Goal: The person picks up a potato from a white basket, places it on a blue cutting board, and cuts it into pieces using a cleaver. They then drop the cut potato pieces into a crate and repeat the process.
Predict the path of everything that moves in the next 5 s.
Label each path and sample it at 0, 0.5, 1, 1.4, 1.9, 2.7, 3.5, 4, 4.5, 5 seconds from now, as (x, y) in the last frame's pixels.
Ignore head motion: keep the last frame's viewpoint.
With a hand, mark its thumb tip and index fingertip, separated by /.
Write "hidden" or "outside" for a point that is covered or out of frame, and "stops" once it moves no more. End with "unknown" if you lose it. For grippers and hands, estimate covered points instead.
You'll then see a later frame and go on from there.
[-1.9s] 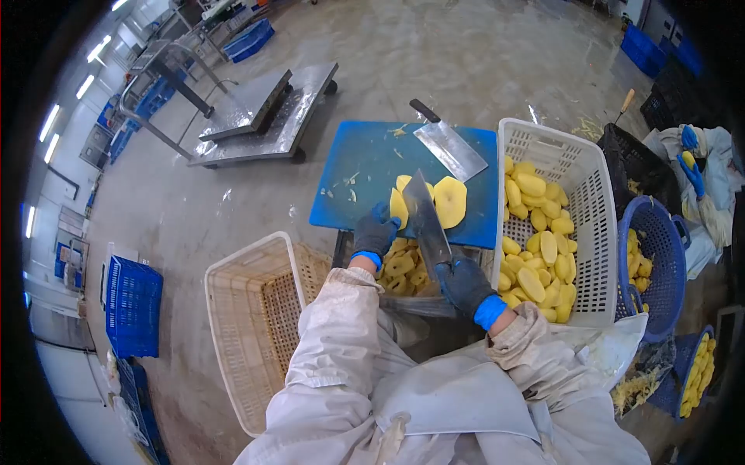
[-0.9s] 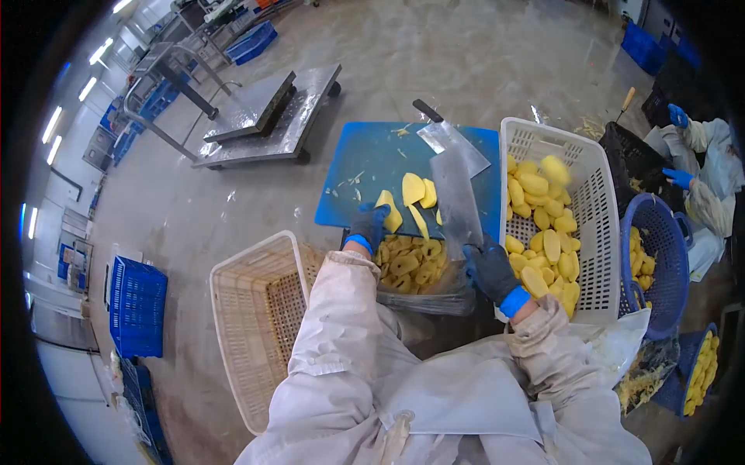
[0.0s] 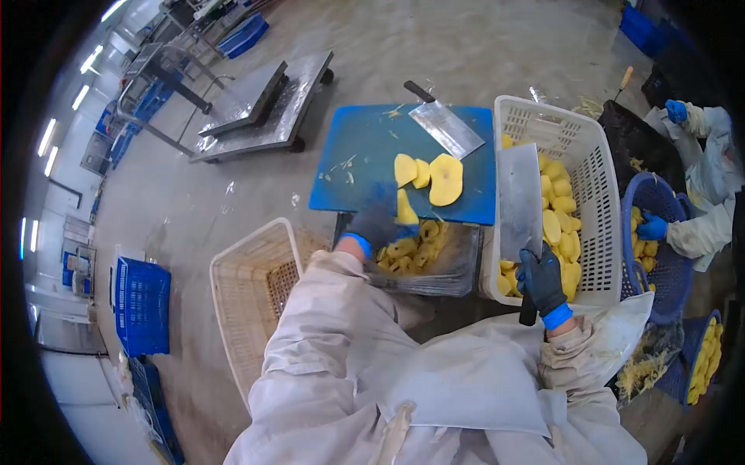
cleaver with a long steel blade: (520, 207) (538, 213) (531, 217) (523, 216) (558, 211) (548, 210) (445, 185) (471, 196) (463, 201) (467, 186)
broad flat potato half: (446, 180) (446, 180) (471, 176) (380, 181) (342, 184) (372, 177) (427, 180) (421, 189) (427, 184) (414, 184)
rounded potato wedge: (405, 170) (408, 161) (396, 161) (396, 161) (395, 157) hidden hidden hidden hidden hidden
thin potato sliver: (405, 209) (394, 193) (379, 172) (379, 172) hidden hidden hidden hidden hidden hidden
left hand: (411, 226)/(396, 190) (413, 166)/(400, 150) (468, 197)/(466, 166) (391, 195)/(372, 170) (411, 159)/(388, 143) (391, 188)/(354, 165) (427, 203)/(411, 173) (413, 178)/(406, 159) (419, 191)/(414, 165) (406, 188)/(401, 173)
right hand: (523, 252)/(523, 247) (535, 257)/(538, 256) (530, 264)/(531, 261) (525, 264)/(526, 261) (553, 257)/(555, 252) (544, 257)/(545, 252) (461, 225)/(467, 220) (480, 239)/(484, 233) (473, 242)/(478, 235) (477, 225)/(480, 222)

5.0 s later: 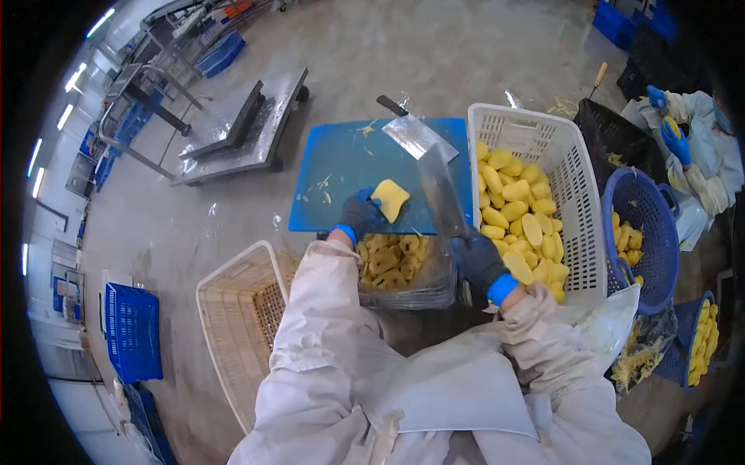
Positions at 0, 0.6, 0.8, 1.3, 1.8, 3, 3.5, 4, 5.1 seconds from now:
cleaver with a long steel blade: (442, 200) (501, 222) (527, 248) (544, 274) (601, 228) (606, 220) (596, 212) (536, 210) (397, 212)
broad flat potato half: (390, 200) (392, 227) (388, 277) hidden hidden hidden hidden hidden hidden
small potato end chunk: (437, 182) (437, 182) (437, 182) (505, 207) hidden hidden hidden hidden hidden
oval peeled potato half: (532, 229) (532, 229) (532, 229) (532, 229) (532, 229) (544, 230) (537, 190) (442, 198) (403, 202)
left hand: (383, 205)/(377, 190) (388, 233)/(391, 208) (389, 263)/(394, 240) (485, 221)/(485, 200) (538, 236)/(528, 215) (544, 234)/(541, 225) (532, 197)/(531, 181) (426, 202)/(431, 183) (395, 202)/(388, 195)
right hand: (455, 238)/(457, 234) (520, 264)/(525, 260) (539, 279)/(539, 278) (571, 302)/(572, 298) (603, 262)/(605, 264) (608, 255)/(607, 258) (594, 256)/(597, 254) (545, 264)/(546, 260) (438, 245)/(441, 243)

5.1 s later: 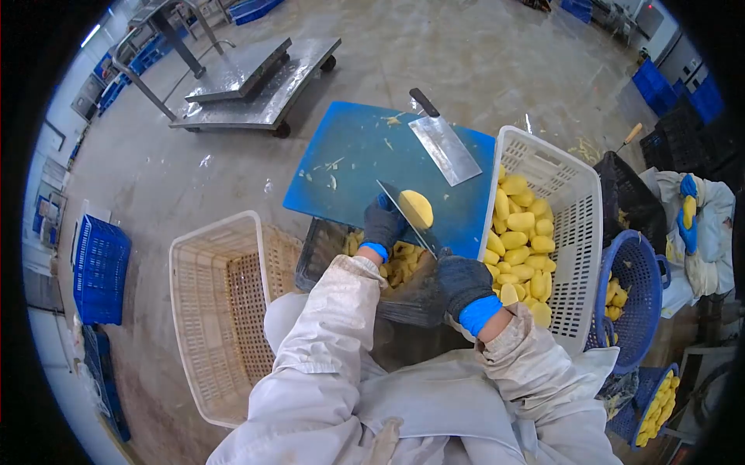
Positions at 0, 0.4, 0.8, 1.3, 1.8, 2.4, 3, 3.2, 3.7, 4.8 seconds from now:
cleaver with a long steel blade: (410, 221) (428, 187) (439, 194) (531, 253) (571, 265) (535, 269) (495, 265) (461, 259) (426, 242) (609, 285)
oval peeled potato half: (416, 209) (422, 192) (405, 187) (431, 177) (433, 183) (430, 177) (436, 220) (430, 221) stops
left hand: (407, 208)/(401, 198) (403, 191)/(395, 180) (389, 191)/(383, 182) (411, 174)/(396, 157) (435, 198)/(421, 160) (433, 194)/(425, 164) (433, 228)/(421, 209) (421, 232)/(412, 215) (416, 231)/(408, 219) (435, 195)/(438, 173)
right hand: (445, 268)/(447, 265) (445, 235)/(448, 232) (444, 215)/(450, 217) (527, 297)/(527, 297) (562, 309)/(563, 310) (531, 317)/(532, 313) (502, 314)/(508, 312) (476, 309)/(484, 304) (451, 287)/(456, 285) (592, 328)/(592, 323)

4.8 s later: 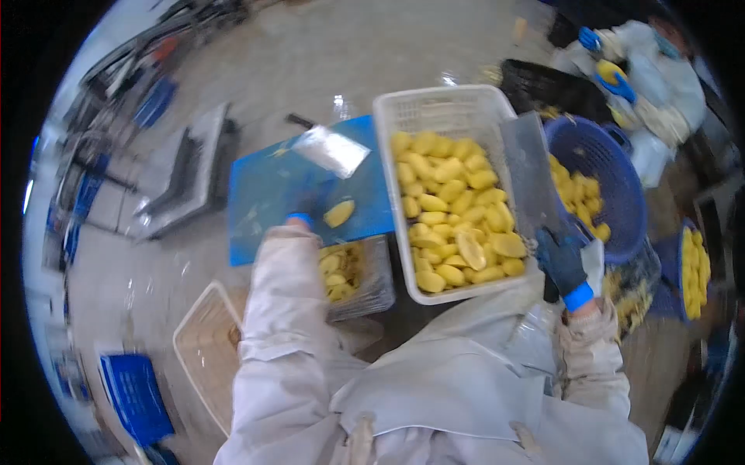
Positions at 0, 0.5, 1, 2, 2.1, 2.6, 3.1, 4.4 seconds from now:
cleaver with a long steel blade: (533, 181) (551, 184) (553, 190) (397, 197) (358, 199) (332, 200) (309, 199) (417, 215)
thick peeled potato: hidden hidden hidden (327, 206) (327, 207) (322, 210) (326, 212) (314, 216)
left hand: (332, 194)/(327, 174) (353, 257)/(355, 236) (444, 210)/(442, 194) (327, 206)/(309, 196) (320, 206)/(304, 195) (320, 210)/(305, 197) (317, 212)/(303, 200) (308, 226)/(302, 212)
right hand: (538, 233)/(537, 229) (554, 227)/(554, 222) (560, 228)/(559, 229) (427, 243)/(429, 242) (386, 245)/(393, 242) (350, 234)/(361, 227) (337, 236)/(343, 227) (450, 261)/(449, 257)

